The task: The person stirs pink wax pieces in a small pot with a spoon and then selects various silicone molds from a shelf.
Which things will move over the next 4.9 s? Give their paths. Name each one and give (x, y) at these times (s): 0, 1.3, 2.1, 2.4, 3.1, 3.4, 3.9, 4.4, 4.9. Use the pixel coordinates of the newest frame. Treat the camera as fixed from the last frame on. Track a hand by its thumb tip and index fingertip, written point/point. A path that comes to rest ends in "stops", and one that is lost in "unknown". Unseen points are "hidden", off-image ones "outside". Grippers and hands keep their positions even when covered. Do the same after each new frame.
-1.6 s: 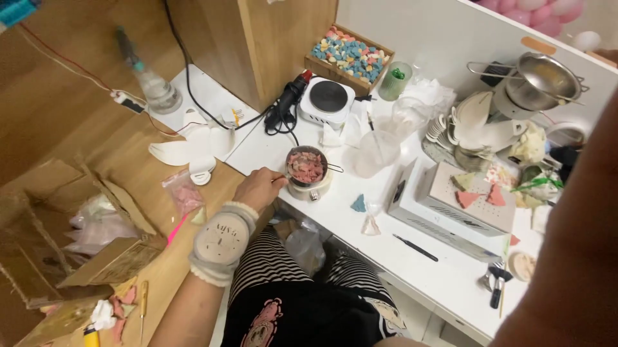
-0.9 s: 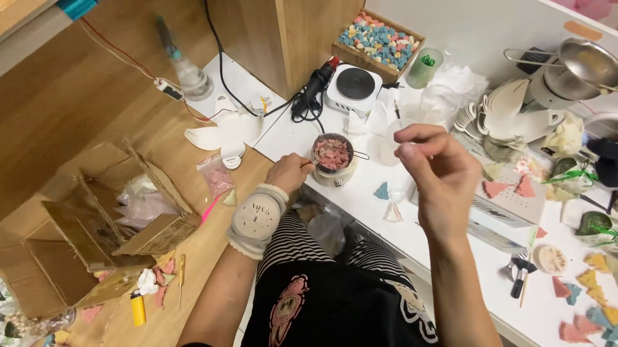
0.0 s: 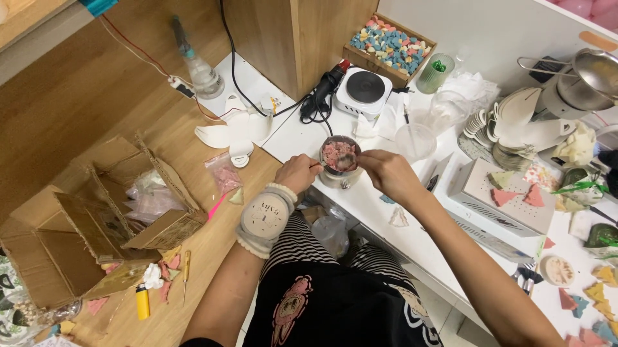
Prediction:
metal spoon with bent handle: (351, 159) (345, 161) (342, 169) (352, 153) (349, 147) (356, 145) (353, 140) (356, 158) (356, 160)
right hand: (367, 164)/(358, 156) (356, 169)/(352, 161) (358, 183)/(351, 173) (365, 170)/(354, 155) (365, 140)/(364, 140) (377, 145)/(374, 143) (374, 160)/(372, 153) (365, 181)/(368, 191) (363, 178)/(368, 188)

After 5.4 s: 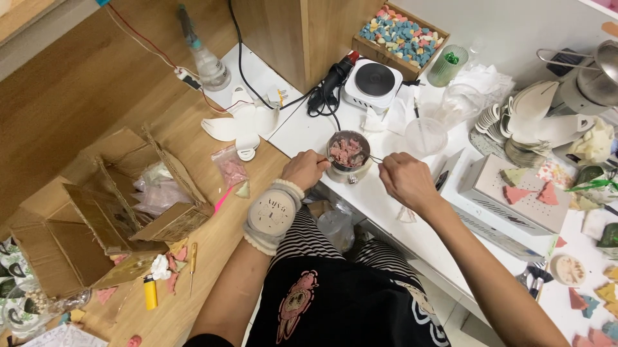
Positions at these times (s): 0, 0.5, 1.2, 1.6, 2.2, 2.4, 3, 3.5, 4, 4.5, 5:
metal spoon with bent handle: (366, 157) (365, 150) (357, 158) (352, 157) (340, 159) (338, 158) (342, 164) (358, 157) (360, 166) (367, 157) (360, 154)
right hand: (382, 163)/(391, 167) (381, 153)/(387, 157) (369, 163)/(378, 165) (355, 157)/(364, 162) (347, 160)/(357, 167) (343, 163)/(355, 169) (351, 162)/(363, 166) (358, 160)/(372, 164) (366, 176)/(376, 186) (377, 170)/(387, 181) (367, 162)/(377, 171)

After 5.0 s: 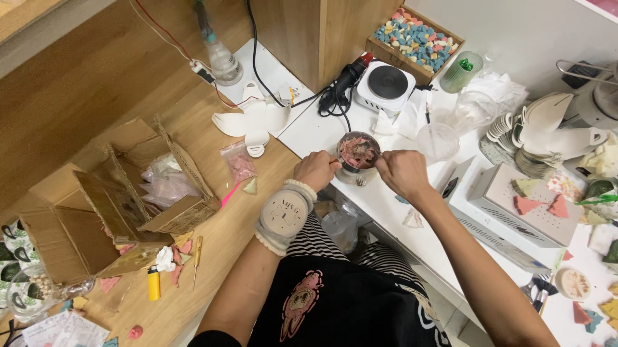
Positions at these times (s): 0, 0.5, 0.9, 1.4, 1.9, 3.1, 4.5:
metal spoon with bent handle: (371, 153) (371, 157) (357, 161) (367, 163) (375, 157) (379, 158) (385, 143)
right hand: (378, 161)/(387, 171) (381, 165)/(390, 174) (368, 166)/(377, 175) (375, 171)/(386, 181) (387, 159)/(393, 161) (394, 167)/(393, 159) (400, 156)/(401, 149)

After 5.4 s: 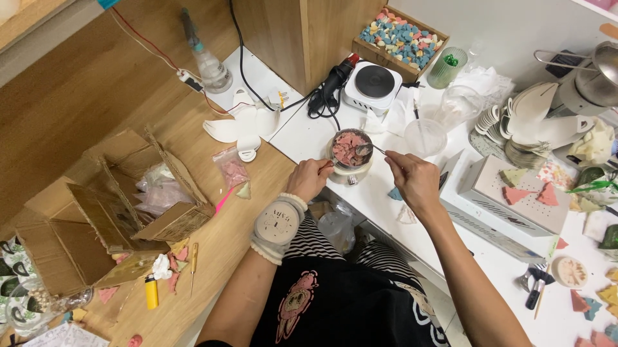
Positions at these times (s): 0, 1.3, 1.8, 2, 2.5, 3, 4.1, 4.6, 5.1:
metal spoon with bent handle: (372, 147) (358, 146) (355, 145) (355, 157) (356, 146) (360, 159) (352, 160) (358, 150) (359, 146)
right hand: (388, 160)/(388, 153) (367, 162)/(364, 150) (366, 160)/(363, 148) (373, 172)/(365, 159) (364, 161)/(360, 149) (381, 172)/(369, 159) (371, 169)/(362, 159) (381, 159)/(370, 149) (370, 164)/(364, 153)

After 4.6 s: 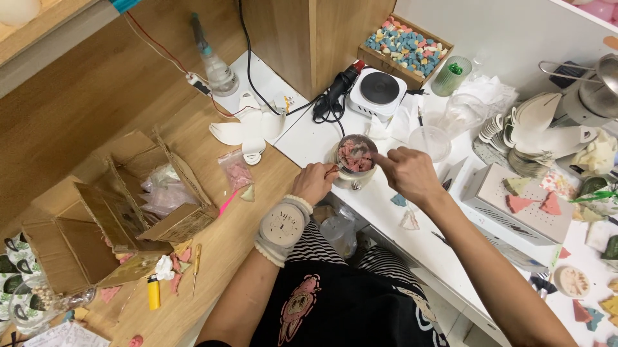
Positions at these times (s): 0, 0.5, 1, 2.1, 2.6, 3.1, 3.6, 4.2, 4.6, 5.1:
metal spoon with bent handle: (365, 154) (366, 150) (358, 159) (363, 143) (362, 145) (359, 154) (351, 158) (347, 161) (360, 145) (370, 150)
right hand: (387, 164)/(376, 154) (376, 168)/(370, 157) (374, 175)/(365, 161) (370, 159)/(371, 152) (368, 163)/(366, 153) (376, 171)/(364, 157) (370, 169)/(362, 152) (370, 176)/(356, 160) (381, 160)/(369, 148) (387, 164)/(392, 159)

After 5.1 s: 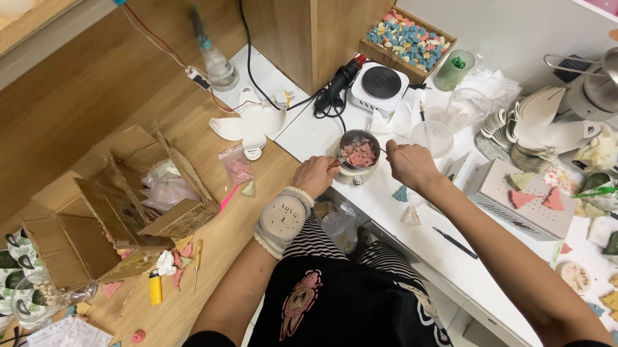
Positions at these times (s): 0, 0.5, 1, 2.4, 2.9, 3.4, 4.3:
metal spoon with bent handle: (372, 146) (369, 145) (362, 136) (365, 134) (365, 134) (369, 135) (374, 137)
right hand: (389, 159)/(394, 154) (383, 150)/(388, 153) (376, 141)/(375, 131) (375, 138)/(374, 131) (376, 139)/(376, 132) (386, 141)/(387, 136) (392, 142)/(394, 138)

